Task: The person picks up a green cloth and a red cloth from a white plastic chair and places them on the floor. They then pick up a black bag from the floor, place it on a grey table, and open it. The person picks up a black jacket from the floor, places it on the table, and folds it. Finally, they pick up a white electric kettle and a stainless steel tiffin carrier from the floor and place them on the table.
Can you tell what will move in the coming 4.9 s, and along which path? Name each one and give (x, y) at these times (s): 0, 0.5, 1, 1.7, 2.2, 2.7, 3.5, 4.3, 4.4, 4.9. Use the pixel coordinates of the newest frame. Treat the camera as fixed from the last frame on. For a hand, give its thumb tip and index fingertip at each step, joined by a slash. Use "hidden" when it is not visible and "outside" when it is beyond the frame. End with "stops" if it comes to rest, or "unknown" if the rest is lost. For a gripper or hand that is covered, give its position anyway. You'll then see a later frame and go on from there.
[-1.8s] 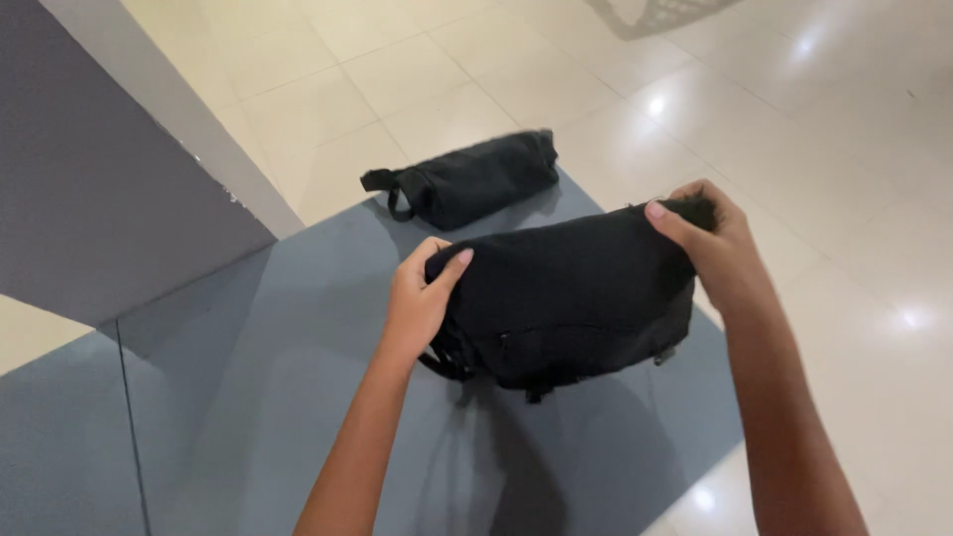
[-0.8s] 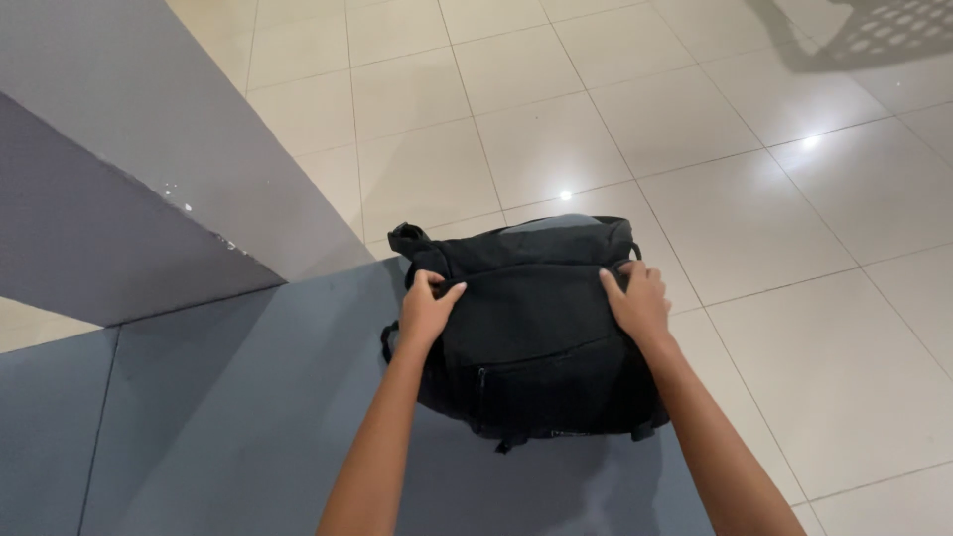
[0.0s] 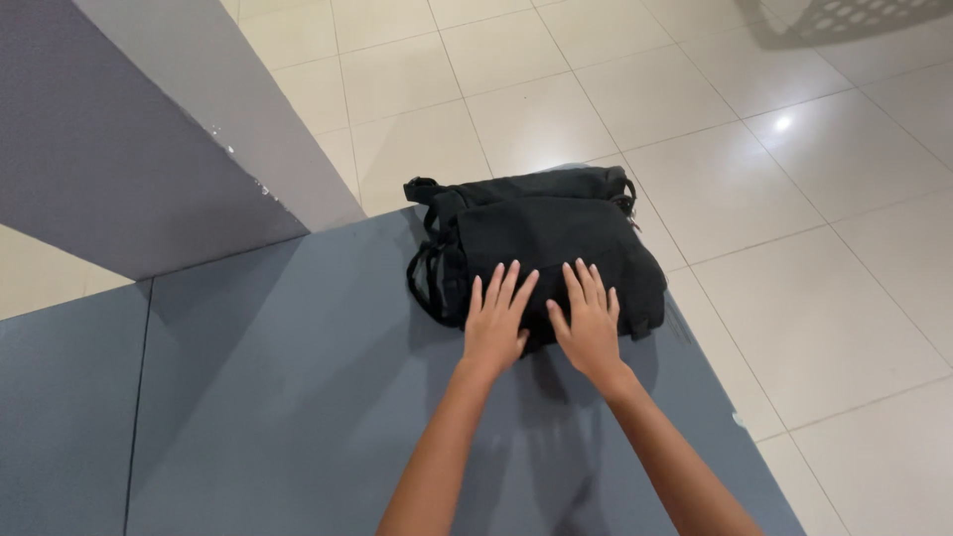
black bag with front zip pocket: (548, 265) (540, 204) stops
left hand: (526, 333)/(536, 274) (532, 337)/(518, 273) (517, 347)/(508, 287) (510, 344)/(486, 288) (472, 371)/(444, 317) (398, 489)/(341, 441) outside outside outside outside
right hand: (554, 301)/(568, 266) (542, 321)/(557, 275) (530, 334)/(546, 289) (515, 347)/(526, 305) (480, 377)/(489, 329) (393, 489)/(378, 435) outside outside outside outside

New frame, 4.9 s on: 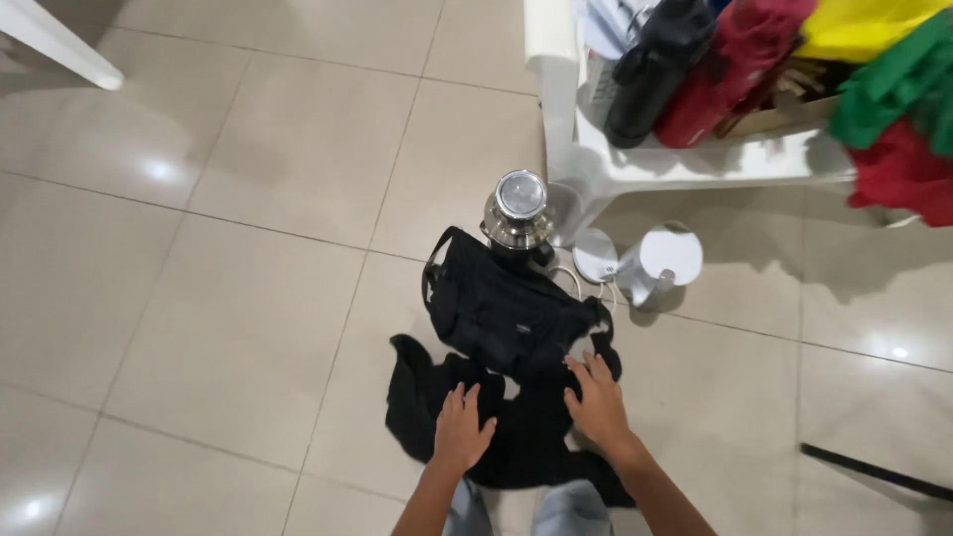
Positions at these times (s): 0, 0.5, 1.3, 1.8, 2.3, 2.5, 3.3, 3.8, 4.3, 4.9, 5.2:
black bag with buckles and white logo: (509, 313) (502, 319) (522, 353) (607, 506) outside hidden hidden hidden hidden hidden hidden
left hand: (492, 422)/(474, 384) (473, 293)/(439, 270) (469, 325)/(451, 330) (483, 367)/(466, 383) outside outside unknown
right hand: (568, 391)/(570, 357) (536, 331)/(575, 309) (578, 398)/(616, 379) outside outside unknown

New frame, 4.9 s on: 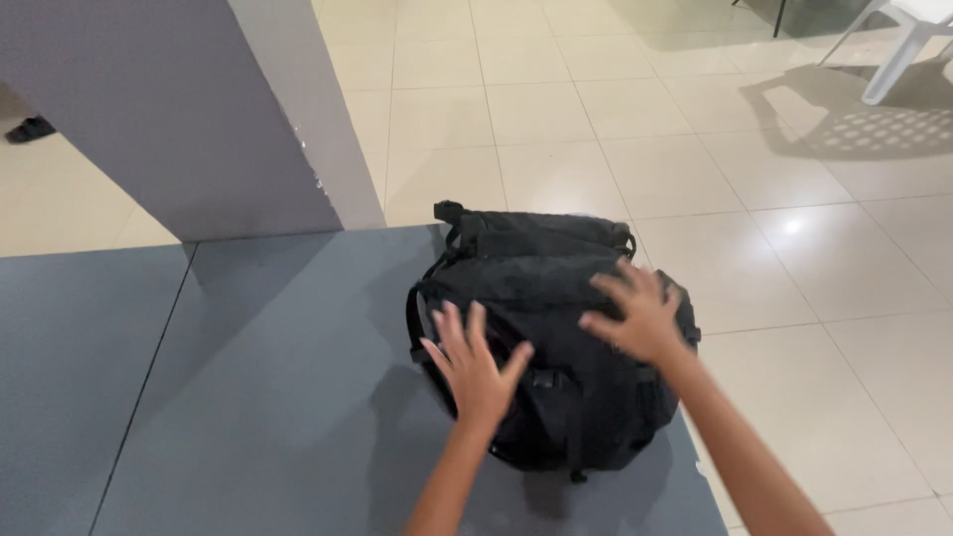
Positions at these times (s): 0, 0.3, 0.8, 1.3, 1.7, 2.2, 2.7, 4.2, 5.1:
black bag with buckles and white logo: (558, 372) (559, 369) (594, 312) stops
left hand: (529, 347)/(473, 307) (535, 388)/(515, 340) (484, 409)/(460, 358) outside outside outside outside outside outside
right hand: (584, 325)/(597, 280) (561, 364)/(574, 304) (469, 393)/(461, 321) outside/(166, 518) outside outside outside outside outside

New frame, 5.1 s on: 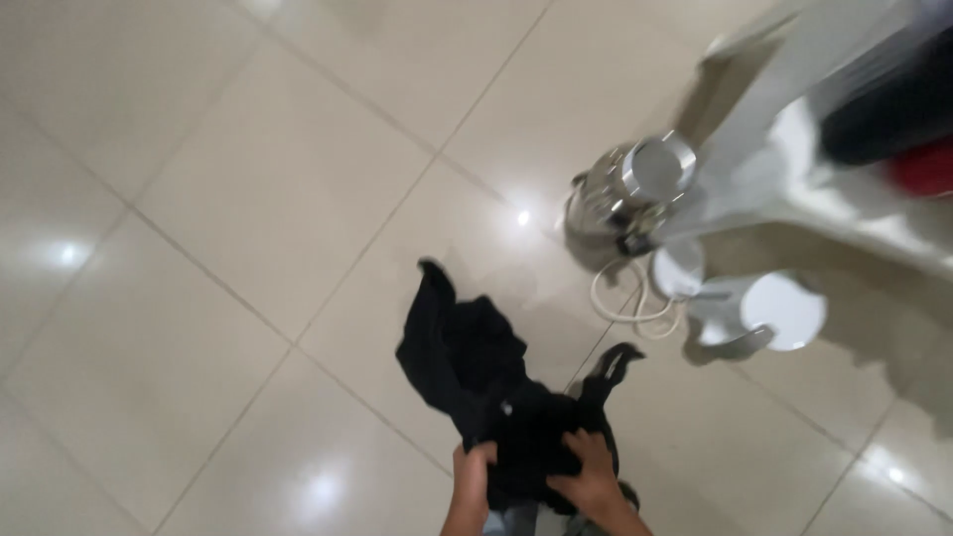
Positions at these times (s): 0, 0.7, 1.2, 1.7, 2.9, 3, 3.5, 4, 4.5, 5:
black hooded jacket: (506, 409) outside outside hidden hidden hidden hidden hidden hidden hidden
left hand: (494, 449)/(497, 440) outside outside unknown
right hand: (552, 476)/(565, 438) outside outside unknown

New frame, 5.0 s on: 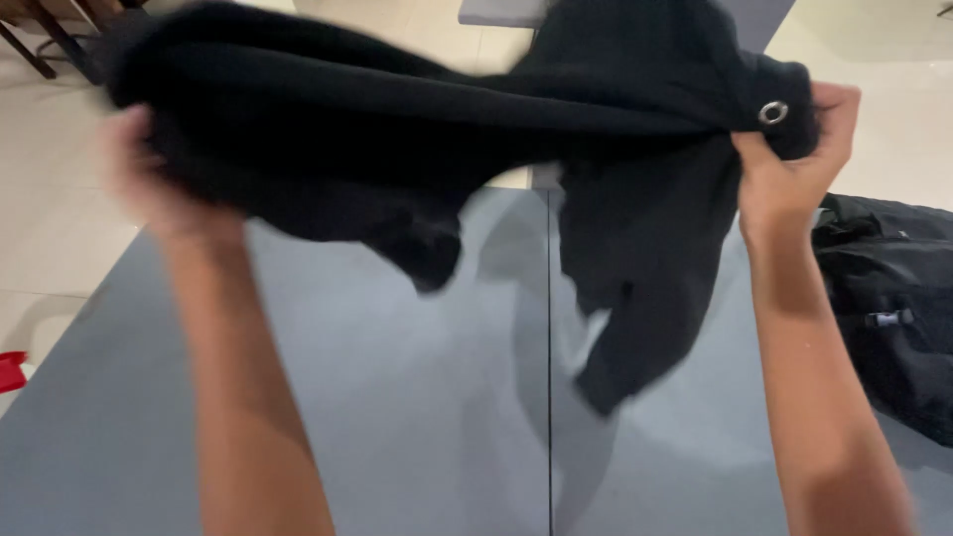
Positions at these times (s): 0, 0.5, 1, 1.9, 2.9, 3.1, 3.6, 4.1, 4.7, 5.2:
black hooded jacket: (566, 134) (503, 302) (507, 310) (513, 320) (497, 326) (505, 337) (492, 337) (516, 352) (524, 369) (578, 425)
left hand: (126, 110)/(159, 94) (309, 395)/(318, 369) (438, 400)/(431, 370) (388, 362)/(399, 333) (320, 330)/(339, 283) (376, 377)/(374, 330) (498, 395)/(520, 388) (347, 357)/(294, 351) (292, 399)/(294, 381) (375, 435)/(354, 402)
right hand: (736, 128)/(786, 105) (653, 373)/(644, 333) (628, 354)/(616, 334) (510, 471)/(519, 460) (555, 455)/(559, 445) (563, 395)/(574, 378) (665, 377)/(675, 369) (776, 451)/(780, 447) (595, 504)/(597, 451) outside/(664, 521)

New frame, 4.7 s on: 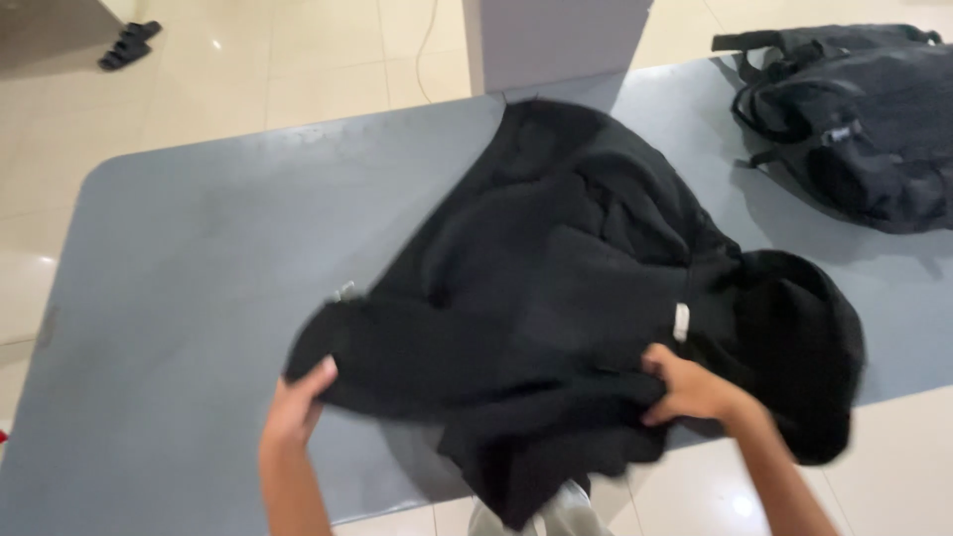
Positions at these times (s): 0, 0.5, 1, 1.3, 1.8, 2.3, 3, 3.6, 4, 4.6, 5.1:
black hooded jacket: (566, 305) (622, 352) (611, 336) (606, 321) (619, 287) (619, 291) (587, 316) (604, 324) (611, 324) (624, 305) (636, 332)
left hand: (334, 366)/(327, 348) (420, 390)/(390, 362) (443, 322)/(402, 296) (446, 353)/(410, 321) (534, 357)/(553, 314) (497, 285)/(461, 285) (479, 310)/(458, 288) (522, 254)/(499, 227) (546, 200)/(560, 172) (456, 246)/(455, 240) (462, 311)/(468, 300)
right hand: (654, 421)/(647, 373) (730, 457)/(711, 427) (735, 369)/(735, 345) (573, 522)/(559, 477) (644, 293)/(642, 278) (643, 333)/(660, 323) (671, 279)/(691, 257) (674, 258)/(667, 236) (669, 256)/(660, 214) (723, 261)/(721, 249) (703, 320)/(703, 315)

